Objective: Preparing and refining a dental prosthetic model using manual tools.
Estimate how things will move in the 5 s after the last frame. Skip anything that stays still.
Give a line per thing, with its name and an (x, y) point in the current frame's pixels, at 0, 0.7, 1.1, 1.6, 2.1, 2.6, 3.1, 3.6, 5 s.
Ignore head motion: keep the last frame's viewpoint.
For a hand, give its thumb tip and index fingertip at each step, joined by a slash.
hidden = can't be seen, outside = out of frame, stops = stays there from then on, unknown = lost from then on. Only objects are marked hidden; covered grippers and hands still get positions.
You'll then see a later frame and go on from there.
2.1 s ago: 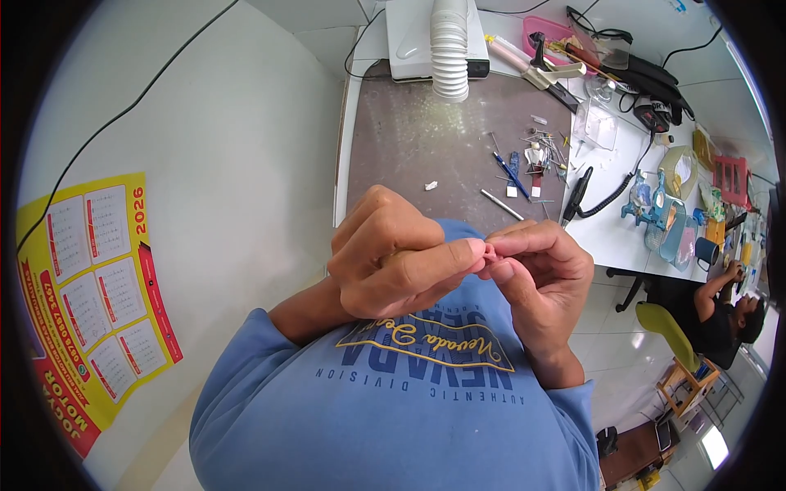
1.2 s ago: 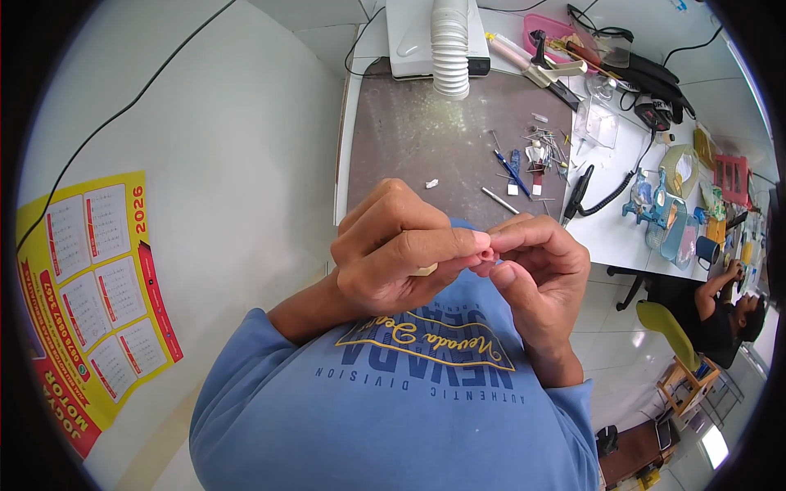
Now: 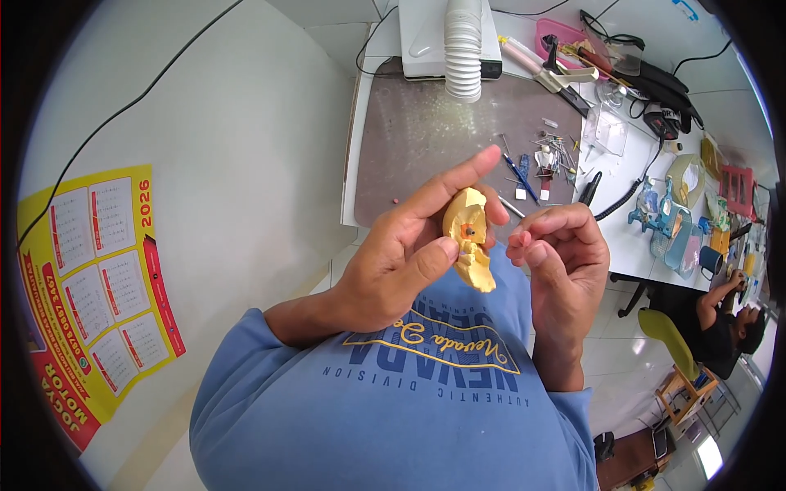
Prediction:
yellow dental cast: (469, 238) (483, 241) (482, 239) (480, 235) (479, 237) (471, 236) (473, 233) (474, 229) (493, 254)
small pink gum piece: (524, 239) (503, 241) (502, 238) (498, 235) (498, 242) (487, 241) (493, 237) (490, 234) (489, 272)
left hand: (464, 248)/(486, 158) (490, 300)/(493, 192) (489, 304)/(494, 190) (488, 300)/(491, 185) (481, 293)/(495, 187) (480, 286)/(490, 188) unknown
right hand: (529, 241)/(536, 228) (512, 249)/(514, 232) (522, 245)/(514, 226) (516, 246)/(507, 231) (506, 238)/(496, 235) (492, 232)/(485, 237) (506, 227)/(488, 237) (493, 239)/(484, 235) (523, 295)/(575, 259)

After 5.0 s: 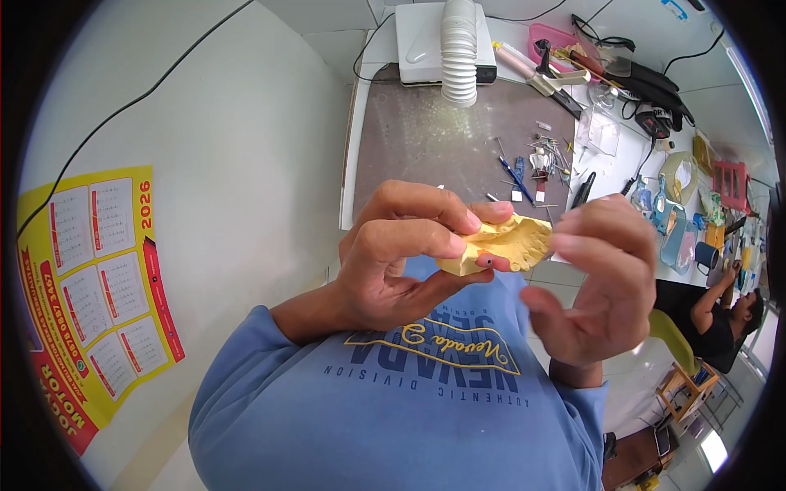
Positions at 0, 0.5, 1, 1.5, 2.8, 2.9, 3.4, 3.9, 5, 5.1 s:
yellow dental cast: (497, 244) (478, 245) (485, 243) (489, 253) (488, 245) (488, 244) (486, 245) (483, 246) (484, 240) (485, 240)
small pink gum piece: (494, 261) (486, 256) hidden hidden (501, 250) (501, 249) (499, 246) hidden hidden hidden
left hand: (485, 269)/(457, 236) (482, 267)/(466, 234) (480, 265)/(488, 230) (482, 271)/(492, 235) (478, 274)/(488, 227) (478, 274)/(488, 227) unknown
right hand: (528, 279)/(576, 242) (483, 263)/(501, 245) (494, 253)/(501, 232) (495, 257)/(509, 242) (504, 256)/(511, 233) (504, 256)/(512, 234) (497, 254)/(506, 230) (500, 251)/(508, 234) (496, 244)/(495, 243) (498, 244)/(496, 241)

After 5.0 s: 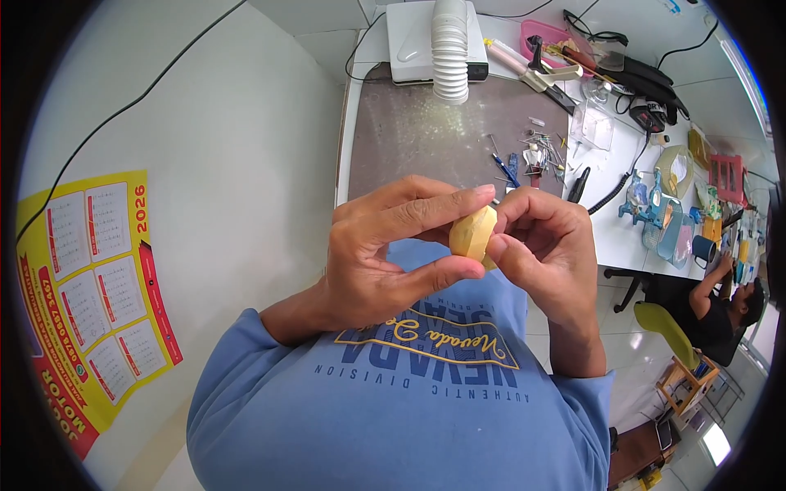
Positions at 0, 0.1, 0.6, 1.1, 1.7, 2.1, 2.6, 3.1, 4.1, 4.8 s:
yellow dental cast: (474, 236) (475, 236) (474, 239) (475, 242) (474, 243) (470, 240) (472, 241) (459, 233) (431, 218) (407, 189)
small pink gum piece: hidden hidden hidden hidden hidden (493, 239) (495, 240) (494, 236) (533, 223) (479, 214)
left hand: (478, 281)/(484, 191) (479, 279)/(486, 190) (476, 286)/(484, 195) (479, 297)/(480, 202) stops
right hand: (487, 240)/(486, 239) (489, 240)/(487, 237) (487, 248)/(489, 237) (486, 253)/(493, 241) (484, 253)/(491, 238) (492, 247)/(490, 231) (495, 242)/(489, 231) (488, 243)/(487, 234) (544, 223)/(510, 213) (509, 210)/(492, 200)

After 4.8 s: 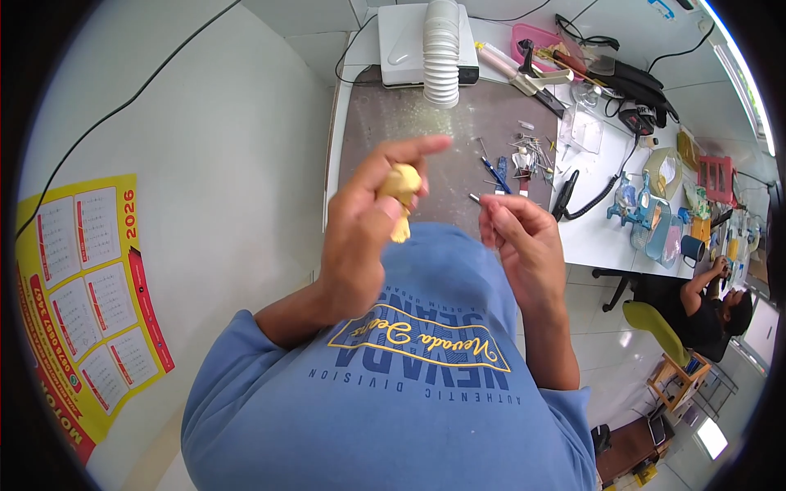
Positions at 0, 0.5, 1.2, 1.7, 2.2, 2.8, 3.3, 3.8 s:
yellow dental cast: (400, 196) (392, 220) (411, 211) (426, 191) (415, 178) (416, 183) (437, 193) (434, 192)
small pink gum piece: (469, 218) (458, 215) (457, 207) stops
left hand: (421, 212)/(441, 154) (397, 212)/(411, 192) (414, 211)/(421, 191) (424, 201)/(420, 188) (411, 187)/(407, 178) (416, 193)/(409, 185) (437, 197)/(431, 196) (436, 195)/(428, 193)
right hand: (500, 215)/(483, 204) (462, 216)/(465, 217) (543, 230)/(540, 229) (535, 280)/(538, 275) (448, 314)/(449, 295) (450, 298)/(445, 283) (442, 280)/(439, 267) (481, 275)/(478, 274)

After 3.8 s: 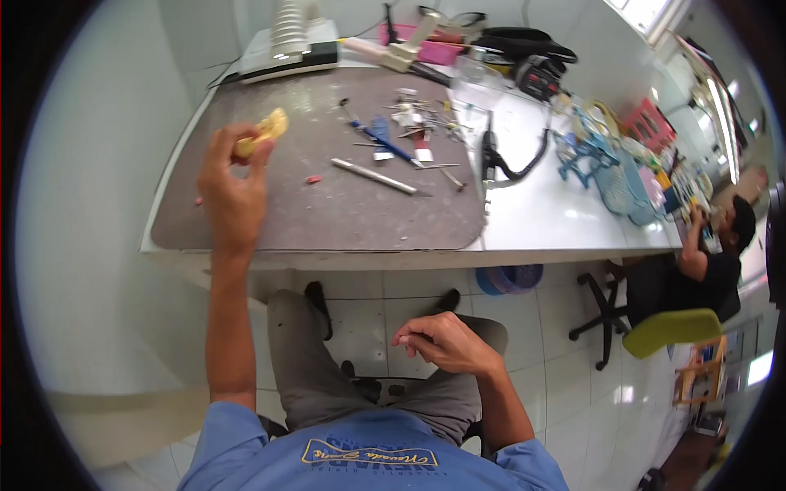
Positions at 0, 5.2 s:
yellow dental cast: (264, 131) (250, 161)
left hand: (268, 138)/(255, 133) (254, 165)/(242, 153)

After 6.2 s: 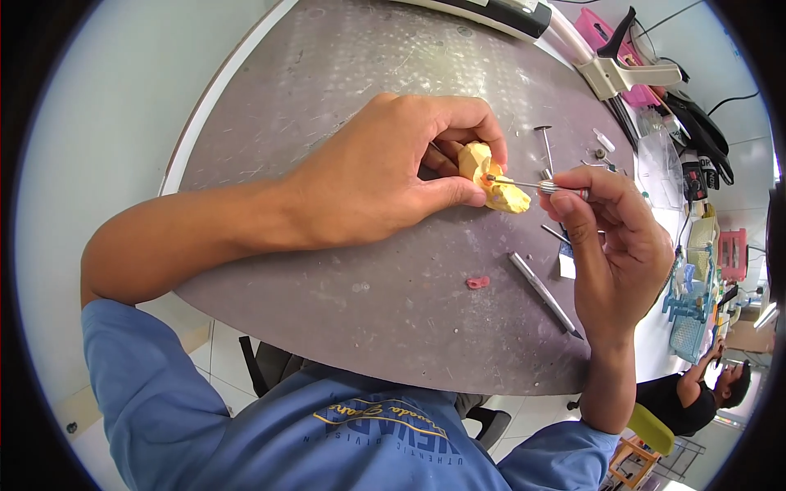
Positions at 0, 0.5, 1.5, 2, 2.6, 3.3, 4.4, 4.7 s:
small metal screwdriver: (540, 187) (541, 187) (534, 160) stops
left hand: (469, 195)/(493, 166) (470, 195)/(493, 167) (484, 195)/(492, 161) (479, 204)/(493, 163) (476, 196)/(500, 145) stops
right hand: (556, 194)/(562, 178) (553, 194)/(560, 180) (544, 164)/(551, 156) (534, 138)/(547, 153) (537, 176)/(539, 155) (544, 173)/(555, 164) (531, 183)/(541, 163) (540, 173)/(544, 173)

